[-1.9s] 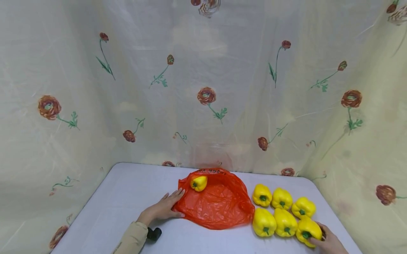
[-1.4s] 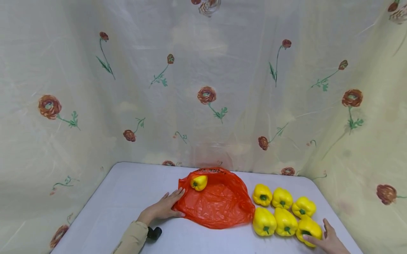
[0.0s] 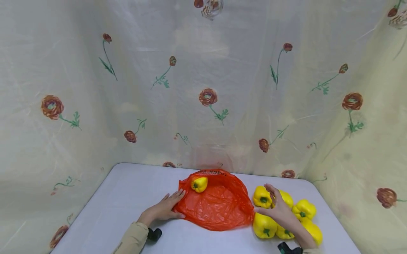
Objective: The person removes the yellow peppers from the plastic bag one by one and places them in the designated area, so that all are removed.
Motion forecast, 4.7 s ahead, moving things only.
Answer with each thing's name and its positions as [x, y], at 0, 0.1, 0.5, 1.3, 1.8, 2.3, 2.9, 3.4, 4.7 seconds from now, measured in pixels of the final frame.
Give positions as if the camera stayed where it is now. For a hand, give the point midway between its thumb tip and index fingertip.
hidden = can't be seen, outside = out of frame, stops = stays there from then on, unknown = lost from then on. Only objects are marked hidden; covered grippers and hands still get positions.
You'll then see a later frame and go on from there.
right hand: [261, 190] [255, 189] [236, 186] [210, 179] [207, 177] [204, 176] [202, 176] [200, 178] [203, 180]

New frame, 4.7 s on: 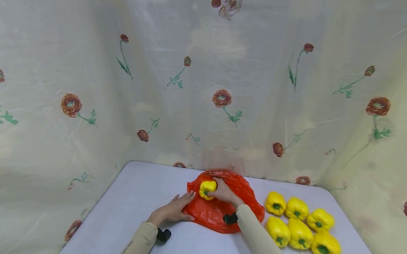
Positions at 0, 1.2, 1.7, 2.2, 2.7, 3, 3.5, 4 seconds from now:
yellow bell pepper: [208, 190] [207, 193] [207, 195] [210, 197] [214, 197] [216, 197] [218, 198] [223, 200]
right hand: [213, 182] [212, 184] [211, 188] [214, 189] [217, 189] [219, 188] [222, 188] [226, 191]

